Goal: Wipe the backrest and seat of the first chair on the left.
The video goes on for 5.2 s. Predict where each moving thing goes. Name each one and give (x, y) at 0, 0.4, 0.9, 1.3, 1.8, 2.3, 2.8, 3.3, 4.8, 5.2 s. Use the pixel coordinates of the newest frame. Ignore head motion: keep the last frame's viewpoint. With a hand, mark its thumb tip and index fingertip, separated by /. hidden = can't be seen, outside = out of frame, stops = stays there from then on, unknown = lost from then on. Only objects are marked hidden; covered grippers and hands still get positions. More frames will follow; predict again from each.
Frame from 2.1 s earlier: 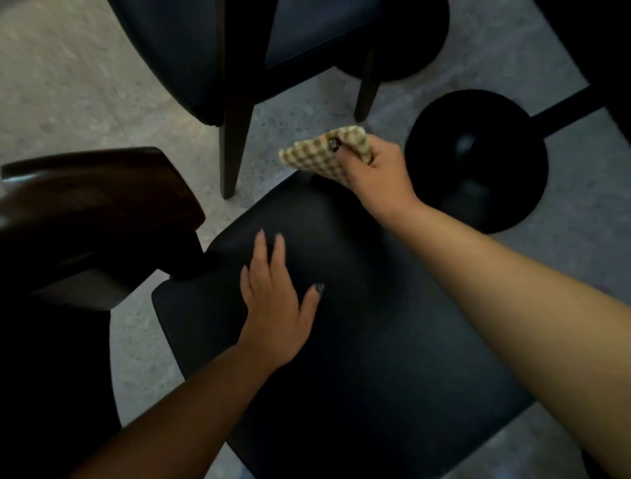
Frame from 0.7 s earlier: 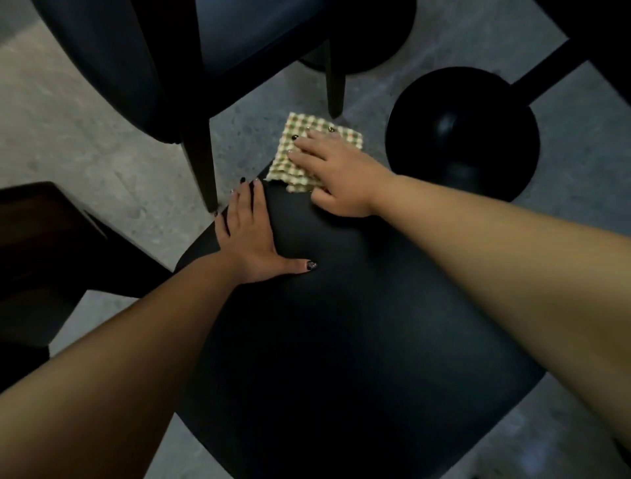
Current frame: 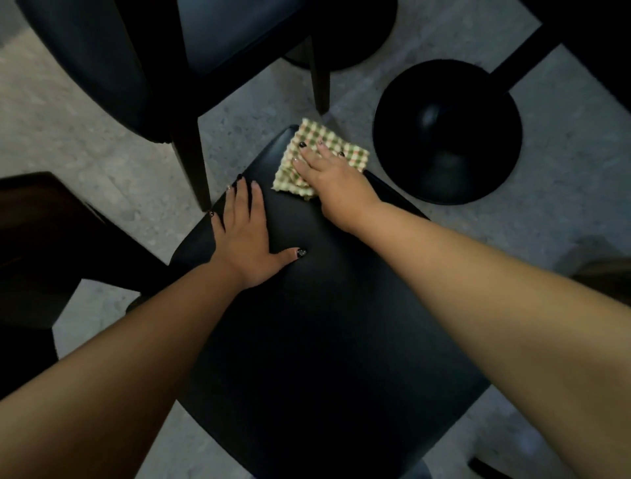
yellow checkered cloth: (315, 159) (420, 224) (506, 342) (467, 358) (395, 273) (289, 170) (262, 197) (368, 286) (313, 267) (397, 342)
left hand: (303, 250)/(253, 179) (369, 351)/(368, 252) (379, 363)/(388, 264) (370, 350)/(337, 246) (321, 336)/(282, 235) (283, 317)/(259, 228) (284, 315)/(208, 240) (282, 318)/(253, 268) (277, 371)/(246, 281) (273, 382)/(255, 319)
right hand: (326, 179)/(295, 150) (428, 254)/(409, 211) (517, 385)/(503, 334) (477, 392)/(448, 346) (396, 302)/(373, 273) (286, 193)/(259, 160) (259, 219)/(228, 191) (374, 320)/(349, 297) (317, 309)/(288, 284) (413, 391)/(374, 366)

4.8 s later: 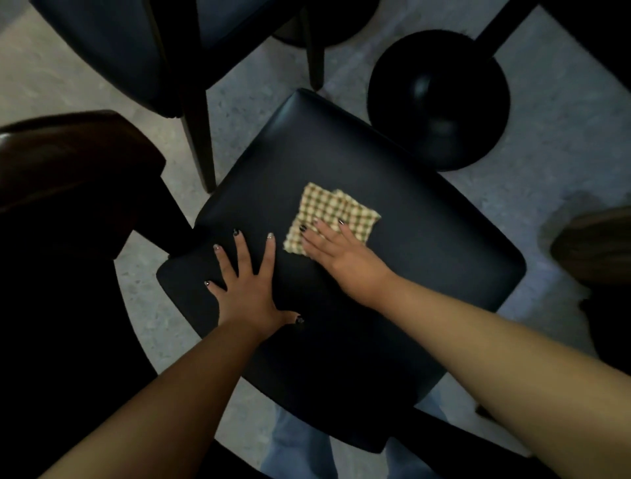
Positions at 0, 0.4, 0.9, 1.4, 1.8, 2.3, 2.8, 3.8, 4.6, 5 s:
yellow checkered cloth: (328, 218) (409, 283) (376, 273) (196, 284) (249, 202) (207, 288) (301, 185) (319, 207) (363, 208) (290, 365)
left hand: (303, 314)/(269, 233) (300, 325)/(279, 268) (298, 324)/(239, 345) (303, 332)/(242, 336) (308, 327)/(239, 339) (226, 372)/(231, 364) (252, 329)/(206, 282) (229, 308)/(252, 225) (271, 337)/(292, 250) (274, 336)/(293, 250)
right hand: (334, 256)/(307, 236) (426, 324)/(390, 305) (402, 298)/(361, 282) (202, 315)/(176, 319) (278, 224)/(236, 223) (239, 313)/(222, 310) (324, 227)/(294, 203) (335, 248)/(311, 227) (375, 256)/(349, 229) (316, 380)/(293, 376)

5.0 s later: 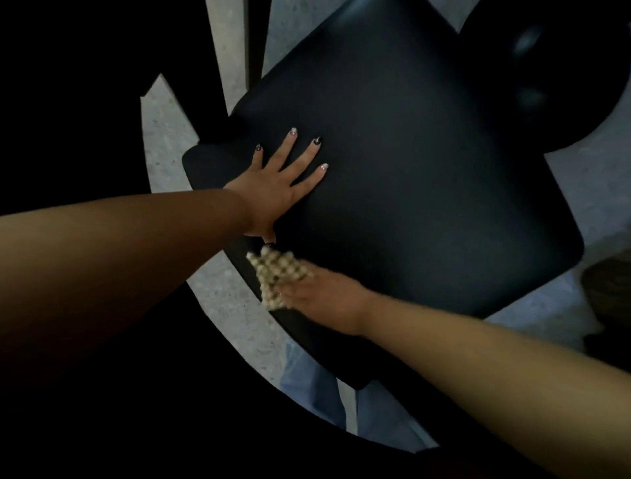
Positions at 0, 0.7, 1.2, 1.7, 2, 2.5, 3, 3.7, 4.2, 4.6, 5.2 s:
yellow checkered cloth: (278, 276) (285, 331) (435, 169) (347, 280) (323, 336) (487, 199) (334, 355) (564, 202) (369, 258) (391, 150) (432, 52)
left hand: (272, 243)/(319, 161) (270, 244)/(320, 162) (283, 234)/(333, 172) (289, 271)/(350, 214) (287, 270)/(352, 213) (290, 272)/(353, 215) (290, 274)/(353, 217) (294, 277)/(357, 216) (286, 258)/(309, 158) (287, 254)/(304, 157) (285, 252)/(301, 161)
right hand: (299, 297)/(278, 287) (323, 346)/(300, 343) (438, 218)/(417, 193) (361, 294)/(339, 286) (361, 353)/(337, 351) (508, 229)/(471, 206) (377, 360)/(349, 365) (574, 256)/(552, 203) (390, 270)/(372, 263) (397, 198)/(384, 160) (418, 102)/(426, 43)

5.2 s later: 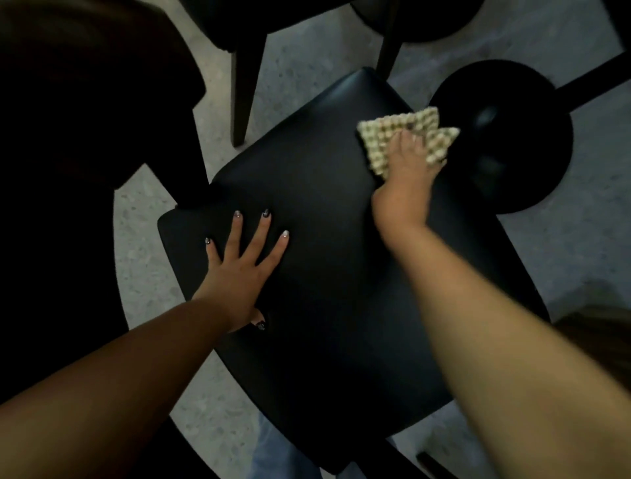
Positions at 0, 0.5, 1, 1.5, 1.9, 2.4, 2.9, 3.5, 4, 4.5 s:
yellow checkered cloth: (405, 140) (337, 105) (310, 90) (387, 179) (342, 294) hidden hidden hidden hidden hidden
left hand: (261, 322)/(282, 231) (261, 318)/(281, 230) (262, 318)/(282, 231) (265, 320)/(282, 229) (303, 315)/(308, 255) unknown
right hand: (394, 181)/(399, 131) (344, 138)/(332, 108) (311, 103)/(309, 94) (393, 221)/(381, 186) (348, 318)/(330, 303) unknown

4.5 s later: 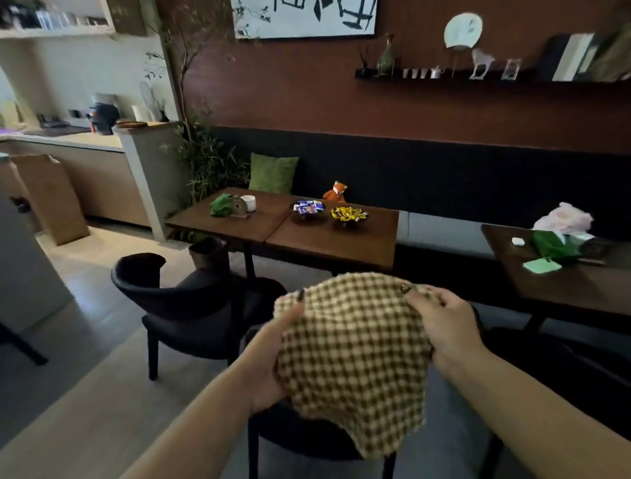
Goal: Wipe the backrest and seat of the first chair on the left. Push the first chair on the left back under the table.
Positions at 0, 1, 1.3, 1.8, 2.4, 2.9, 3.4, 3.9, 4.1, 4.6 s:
yellow checkered cloth: (357, 356) (380, 199) (391, 150) (372, 188) (363, 243) (354, 308) (346, 333) (288, 350) (262, 350) (263, 335)
left hand: (313, 308)/(328, 321) (314, 188)/(303, 168) (318, 122)/(306, 121) (294, 158)/(285, 151) (299, 223)/(306, 229) (333, 259)/(355, 268) (310, 273)/(340, 287) (249, 283)/(282, 303) (249, 320)/(256, 314) (244, 317)/(253, 309)
right hand: (404, 290)/(407, 288) (433, 165)/(436, 157) (450, 108)/(453, 110) (435, 143)/(434, 149) (412, 200)/(415, 216) (342, 258)/(344, 243) (337, 289)/(338, 282) (275, 297)/(277, 293) (256, 296)/(266, 294) (277, 331)/(280, 327)

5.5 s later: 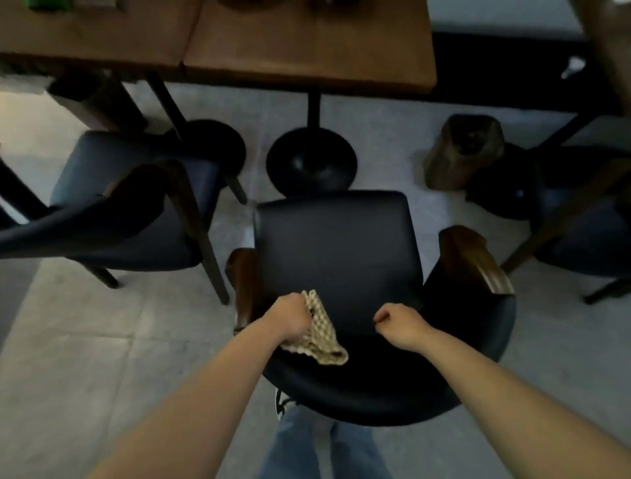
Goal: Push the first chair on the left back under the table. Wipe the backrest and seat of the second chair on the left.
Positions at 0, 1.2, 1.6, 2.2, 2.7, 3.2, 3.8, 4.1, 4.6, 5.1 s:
yellow checkered cloth: (318, 333) (323, 300) (299, 249) (286, 229) (281, 191) (292, 192) (292, 187) (211, 186) (11, 202) (86, 183)
black padded chair with wooden arms: (353, 296) (352, 289) (328, 245) (315, 225) (312, 208) (316, 198) (318, 188) (321, 194) stops
left hand: (303, 311)/(303, 325) (318, 305)/(308, 298) (291, 251)/(284, 250) (285, 224)/(277, 229) (280, 176)/(272, 176) (275, 202)/(277, 196) (270, 195)/(275, 185) (179, 191)/(181, 177) outside (66, 178)/(79, 178)
right hand: (376, 325)/(373, 324) (362, 294)/(381, 295) (338, 243)/(353, 250) (318, 218)/(339, 228) (315, 192)/(323, 166) (320, 220)/(334, 205) (320, 205)/(335, 175) (231, 182)/(247, 161) (12, 190)/(14, 170) (67, 196)/(86, 178)

